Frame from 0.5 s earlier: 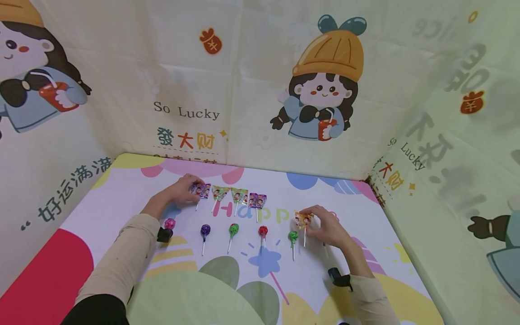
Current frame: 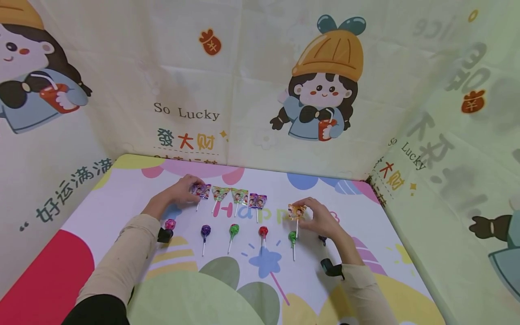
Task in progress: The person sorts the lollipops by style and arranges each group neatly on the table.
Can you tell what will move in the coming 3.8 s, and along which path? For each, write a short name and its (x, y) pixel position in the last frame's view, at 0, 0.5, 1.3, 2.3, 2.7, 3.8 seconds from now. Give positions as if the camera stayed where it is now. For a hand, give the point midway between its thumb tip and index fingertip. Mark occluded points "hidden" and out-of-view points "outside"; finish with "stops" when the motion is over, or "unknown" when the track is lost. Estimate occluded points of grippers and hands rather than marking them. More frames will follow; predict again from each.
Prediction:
orange square-wrapped lollipop: (297, 212) (287, 206) (276, 202) stops
left hand: (199, 193) (200, 193) (200, 194) (199, 193) (198, 194) (183, 204)
right hand: (297, 216) (287, 209) (276, 205) (275, 209) (278, 209) (269, 211)

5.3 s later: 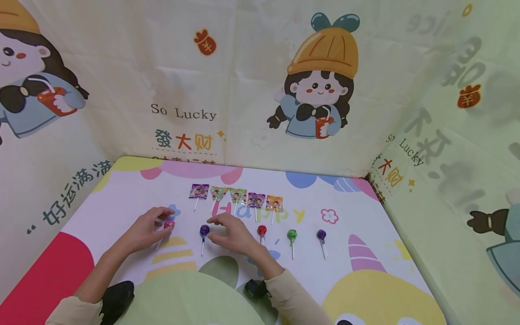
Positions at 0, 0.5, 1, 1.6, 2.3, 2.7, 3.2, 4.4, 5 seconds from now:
pink round lollipop: (169, 225) (169, 224) (170, 224) (185, 216) (190, 217) stops
purple round lollipop: (204, 230) (204, 231) (205, 231) (204, 231) (204, 231) (205, 231) (206, 230) (202, 216) (201, 216)
left hand: (170, 224) (171, 227) (172, 228) (186, 218) (191, 219) stops
right hand: (205, 232) (199, 235) (199, 235) (200, 235) (199, 235) (200, 234) (200, 234) (197, 218) (197, 216)

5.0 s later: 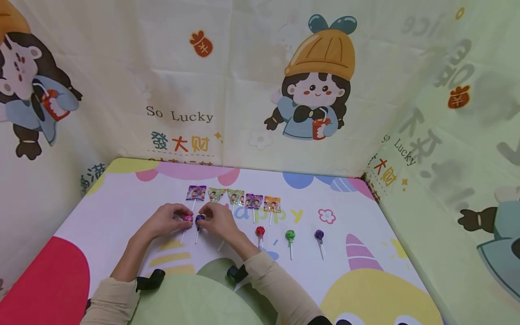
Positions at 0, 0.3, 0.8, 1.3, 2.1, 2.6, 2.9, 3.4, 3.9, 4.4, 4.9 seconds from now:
green round lollipop: hidden hidden hidden (229, 234) (232, 230) (232, 230) (232, 229) (229, 225) (220, 221) (215, 220) (214, 221)
right hand: (196, 220) (199, 218) (211, 220) (223, 224) (225, 231) (226, 232) (225, 232) (223, 227) (214, 222) (209, 223) (208, 224)

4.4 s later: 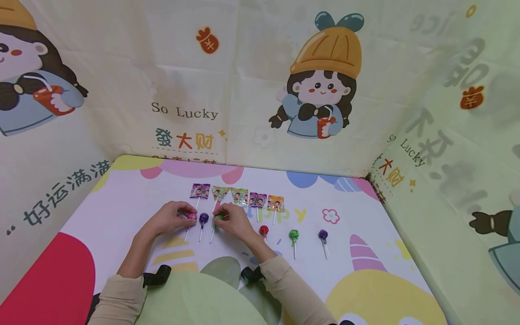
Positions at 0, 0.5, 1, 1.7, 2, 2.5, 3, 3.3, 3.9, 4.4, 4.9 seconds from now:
right hand: (212, 220) (211, 221) (212, 219) (219, 221) (226, 221) (239, 222) (252, 222) (257, 225) (259, 231) (259, 231) (256, 227)

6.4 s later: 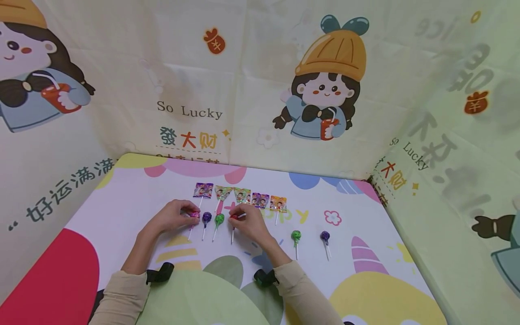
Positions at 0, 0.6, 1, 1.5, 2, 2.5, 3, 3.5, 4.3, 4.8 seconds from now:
right hand: (227, 219) (226, 220) (227, 221) (236, 223) (244, 225) (257, 228) (268, 228) (283, 227) (293, 235) (293, 237)

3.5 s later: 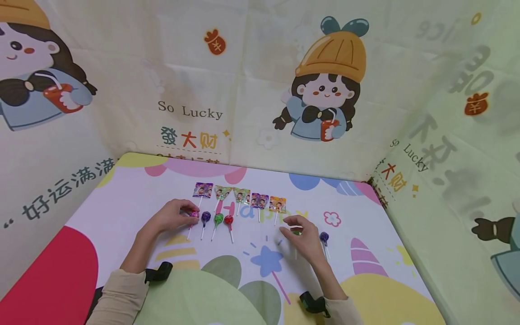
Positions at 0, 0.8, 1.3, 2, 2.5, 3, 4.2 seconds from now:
green round lollipop: (297, 233) (295, 235) (296, 235) (289, 228) (278, 223) (269, 220) (246, 218)
right hand: (282, 228) (293, 236) (293, 237) (287, 230) (275, 225) (266, 222) (241, 220)

